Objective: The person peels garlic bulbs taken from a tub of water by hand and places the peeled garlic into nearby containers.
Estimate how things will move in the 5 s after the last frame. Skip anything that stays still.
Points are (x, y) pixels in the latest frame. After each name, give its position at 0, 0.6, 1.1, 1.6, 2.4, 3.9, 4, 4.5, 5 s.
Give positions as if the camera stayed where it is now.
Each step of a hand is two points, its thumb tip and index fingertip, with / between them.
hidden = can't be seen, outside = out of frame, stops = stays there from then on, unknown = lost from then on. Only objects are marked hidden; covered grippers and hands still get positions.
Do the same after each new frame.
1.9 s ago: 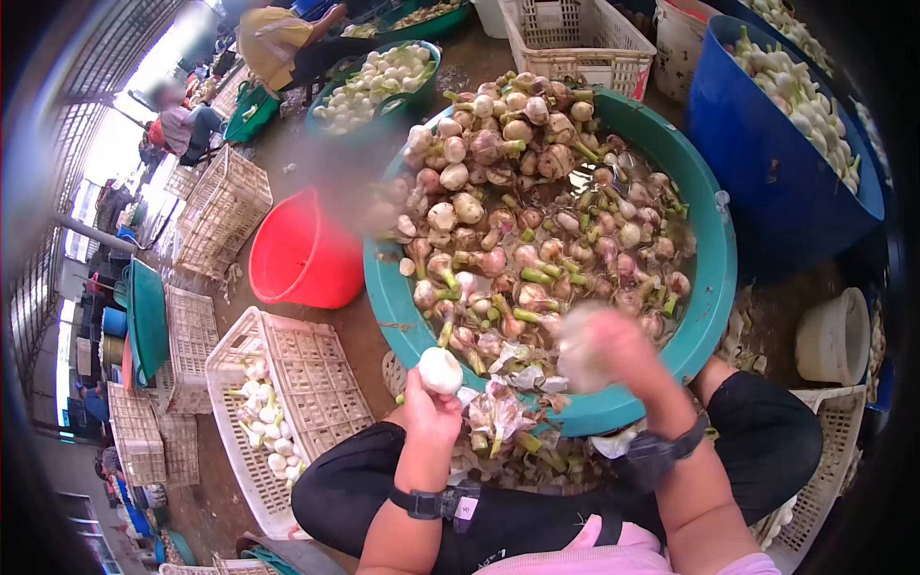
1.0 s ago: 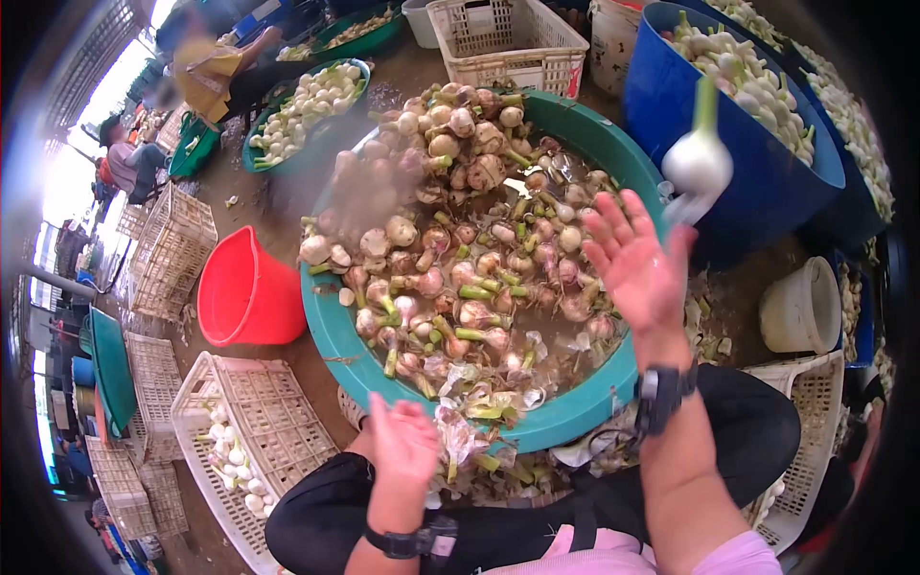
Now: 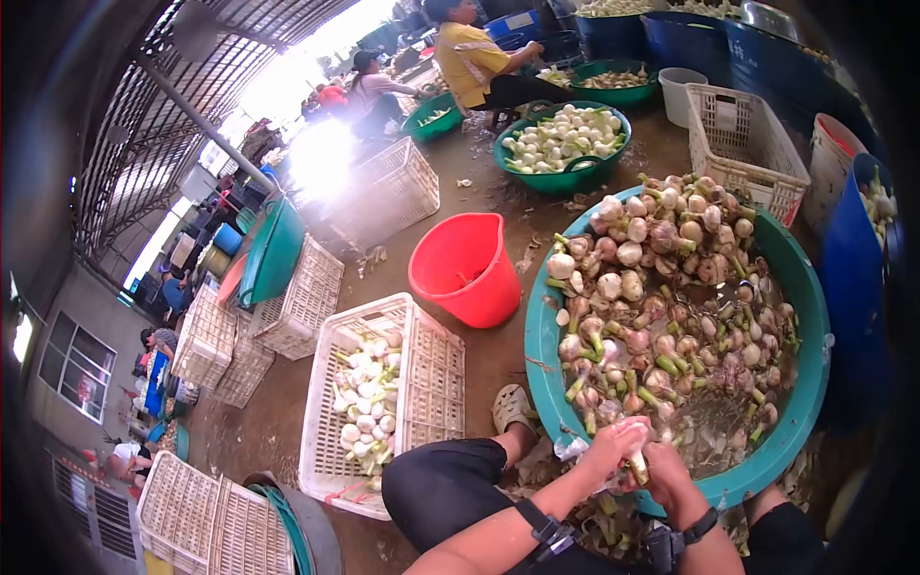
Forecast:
garlic bulb with pale stem: (632, 450) (650, 446) (649, 431) hidden hidden hidden hidden hidden hidden
garlic bulb with green stem: hidden hidden hidden hidden (633, 440) (722, 399) (851, 321) hidden hidden
pinkish garlic bulb with green stem: (766, 414) (766, 414) (766, 414) (766, 414) (766, 414) (766, 414) (766, 414) (729, 404) (626, 446)
left hand: (633, 423)/(640, 421) (642, 454)/(660, 430) (618, 408)/(628, 402) (634, 407)/(636, 405) (641, 424)/(647, 415) (625, 402)/(636, 410) (610, 393)/(625, 401) (645, 413)/(643, 412) (637, 418)/(650, 421)
right hand: (640, 443)/(629, 453) (669, 431)/(655, 436) (683, 414)/(668, 418) (717, 416)/(718, 417) (649, 441)/(639, 456) (760, 382)/(721, 373) (823, 353)/(792, 332) (733, 412)/(721, 417) (643, 460)/(641, 463)

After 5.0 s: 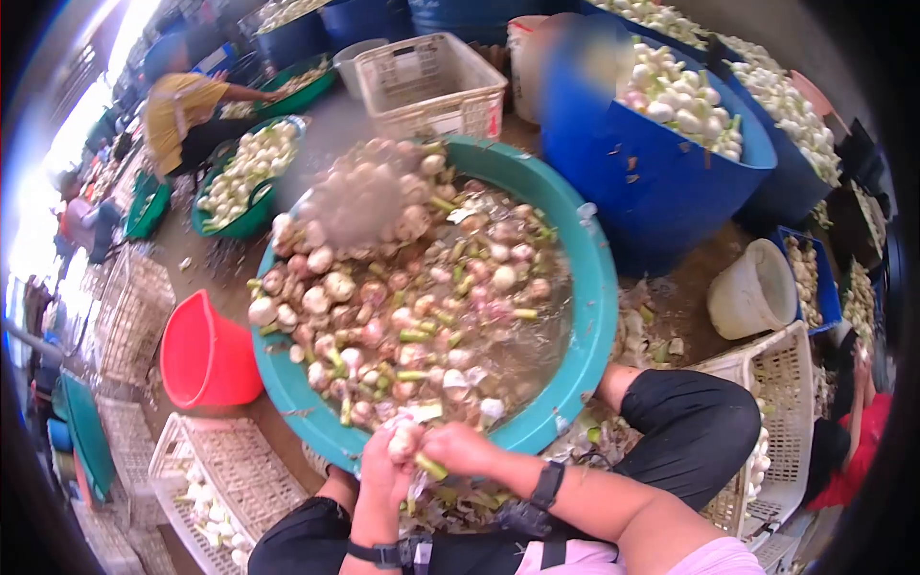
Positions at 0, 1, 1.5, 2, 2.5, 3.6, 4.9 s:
pinkish garlic bulb with green stem: (407, 443) (408, 422) (338, 440) (625, 110) hidden hidden hidden
purple-streaked garlic bulb: hidden hidden hidden hidden (412, 421) (430, 438) (507, 294)
left hand: (386, 421)/(405, 413) (409, 430)/(398, 411) (319, 430)/(333, 425) (356, 409)/(373, 406) (401, 403)/(414, 406) (436, 445)/(414, 409) (364, 412)/(390, 412)
right hand: (426, 450)/(432, 450) (437, 404)/(422, 413) (503, 358)/(483, 357) (499, 265)/(504, 251) (422, 437)/(425, 438) (438, 410)/(441, 425) (575, 272)/(502, 272)

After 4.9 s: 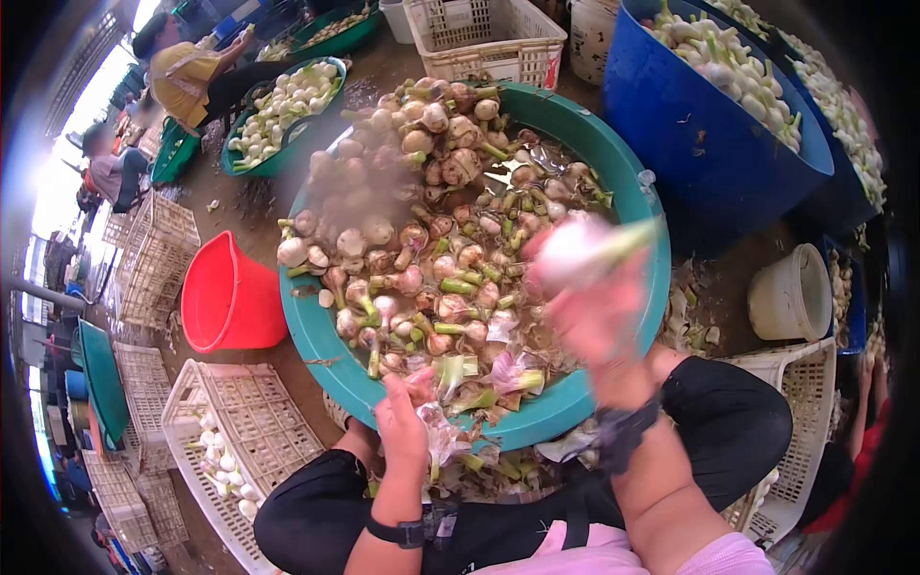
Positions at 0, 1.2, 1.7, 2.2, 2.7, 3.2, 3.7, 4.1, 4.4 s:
garlic bulb with short stem: hidden (449, 394) (460, 383) (449, 381) (208, 433) hidden hidden hidden hidden
pinkish garlic bulb with green stem: hidden hidden hidden hidden hidden (430, 358) (438, 392) (448, 397) (364, 384)
left hand: (398, 370)/(427, 372) (426, 390)/(440, 365) (457, 403)/(453, 371) (434, 385)/(402, 346) (208, 460)/(220, 431) (413, 362)/(431, 352) (418, 374)/(428, 364) (447, 406)/(448, 373) (349, 384)/(362, 374)
right hand: (653, 240)/(576, 227) (461, 387)/(452, 398) (467, 353)/(454, 361) (484, 344)/(464, 348) (531, 334)/(529, 326) (448, 324)/(448, 306) (449, 386)/(450, 400) (463, 362)/(453, 372) (518, 361)/(495, 361)

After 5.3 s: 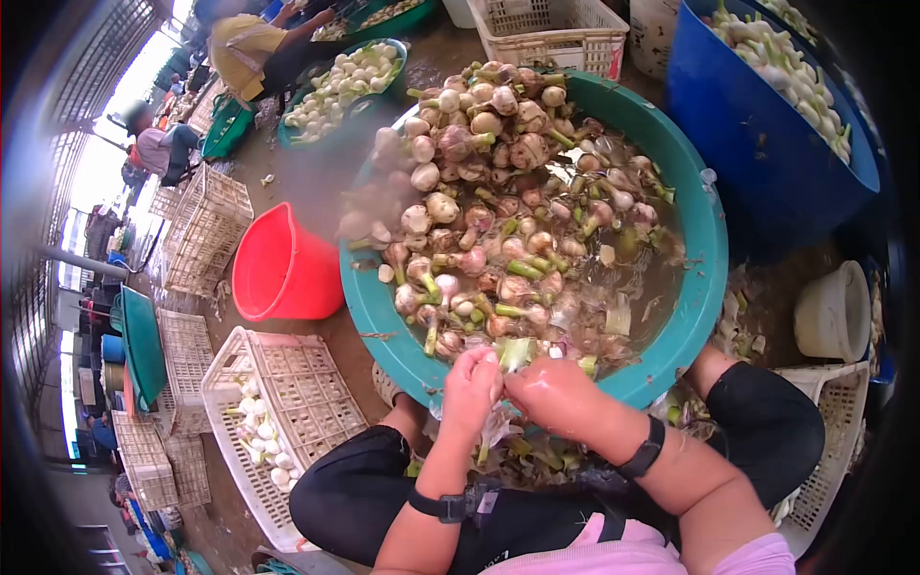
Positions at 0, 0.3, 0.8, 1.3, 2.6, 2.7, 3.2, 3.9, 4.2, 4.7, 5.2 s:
small garlic bulb: (492, 377) (509, 380) (517, 373) (420, 366) hidden hidden hidden hidden hidden hidden hidden
white garlic bulb with green stem: hidden hidden hidden hidden (493, 389) (498, 388) (520, 365) (490, 357) (487, 357) (805, 48) hidden
left hand: (480, 348)/(493, 348) (502, 365)/(516, 358) (510, 384)/(512, 358) (399, 356)/(418, 355) (494, 363)/(505, 357) (499, 366)/(511, 356) (517, 392)/(520, 360) (458, 348)/(473, 347) (471, 345)/(484, 349) (483, 335)/(488, 334) (468, 336)/(477, 331)
right hand: (517, 392)/(520, 388) (521, 379)/(527, 389) (537, 360)/(525, 366) (579, 349)/(585, 338) (515, 397)/(522, 395) (516, 383)/(520, 387) (535, 350)/(526, 360) (517, 358)/(514, 345) (557, 325)/(548, 330) (608, 212)/(599, 194) (509, 362)/(514, 348)

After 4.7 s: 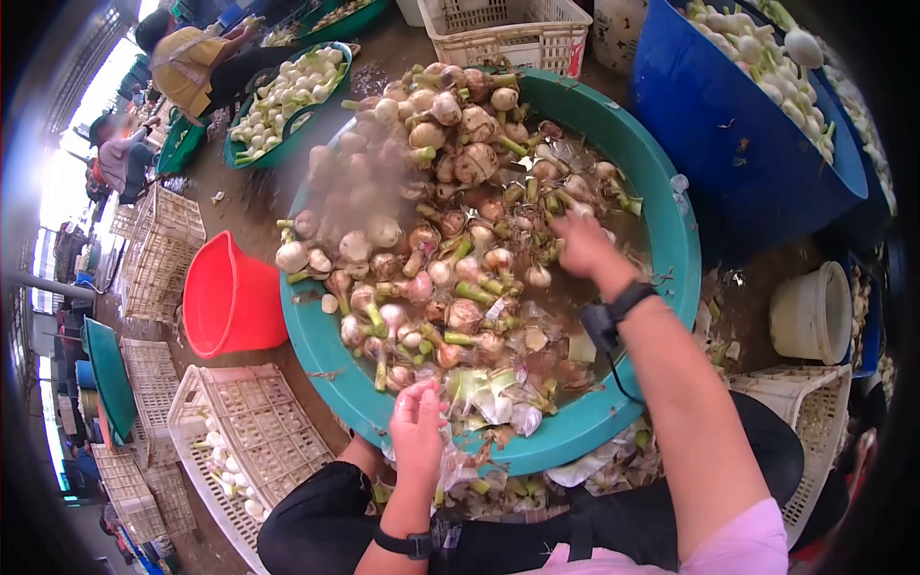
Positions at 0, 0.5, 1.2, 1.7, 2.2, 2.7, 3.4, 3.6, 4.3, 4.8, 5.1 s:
garlic bulb with green stem: hidden (417, 415) (463, 427) (382, 409) (820, 90) hidden hidden hidden hidden hidden hidden
purple-streaked garlic bulb: (605, 259) (605, 259) (605, 259) (605, 259) (605, 259) (451, 407) (459, 451) (441, 442) (418, 453) (494, 430) (510, 424)
left hand: (423, 386)/(430, 382) (405, 391)/(417, 381) (462, 444)/(465, 406) (342, 399)/(385, 395) (395, 388)/(416, 377) (430, 380)/(453, 375) (468, 441)/(465, 395) (420, 403)/(415, 376) (433, 422)/(406, 392) (473, 410)/(468, 380) (504, 421)/(516, 391)
right hand: (565, 231)/(555, 210) (451, 420)/(455, 404) (477, 393)/(474, 406) (535, 372)/(528, 356) (644, 197)/(631, 199) (493, 398)/(491, 397) (479, 400)/(481, 404) (484, 408)/(475, 413) (478, 407)/(476, 399) (512, 423)/(517, 422) (578, 374)/(572, 368)

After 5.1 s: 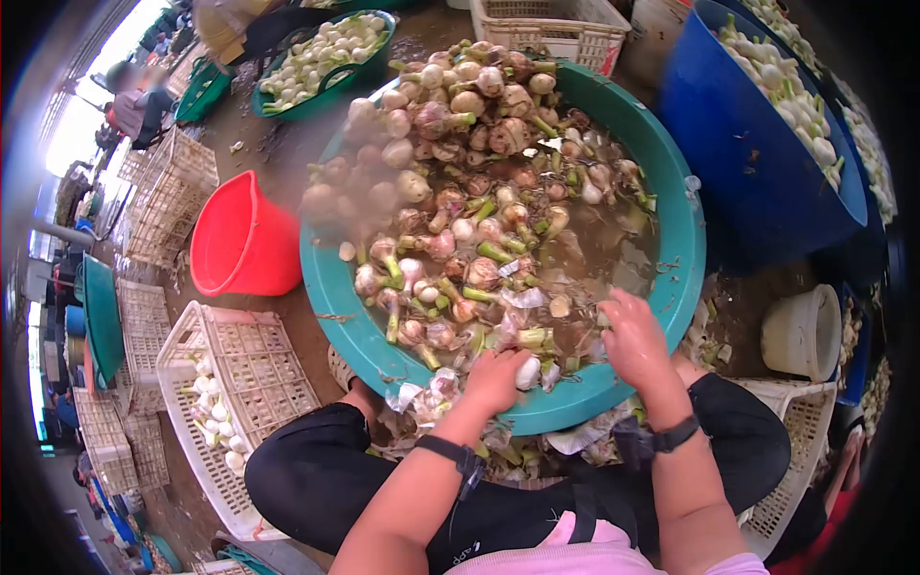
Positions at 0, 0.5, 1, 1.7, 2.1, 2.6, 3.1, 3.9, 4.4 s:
purple-streaked garlic bulb: (526, 372) (520, 343) (495, 364) hidden hidden hidden hidden hidden hidden
large yellowish garlic bulb: hidden hidden hidden hidden (467, 328) (479, 356) (499, 357) (459, 362) (473, 378)
left hand: (511, 380)/(526, 351) (512, 370)/(503, 338) (486, 393)/(488, 366) (517, 356)/(503, 337) (449, 316)/(465, 308) (457, 337)/(475, 318) (479, 370)/(481, 338) (427, 333)/(442, 332) (445, 338)/(447, 334)
right hand: (594, 330)/(588, 325) (550, 358)/(555, 359) (553, 336)/(540, 326) (534, 229)/(543, 216) (497, 334)/(500, 331) (504, 349)/(496, 361) (518, 345)/(505, 349) (495, 385)/(486, 371) (487, 342)/(478, 337)

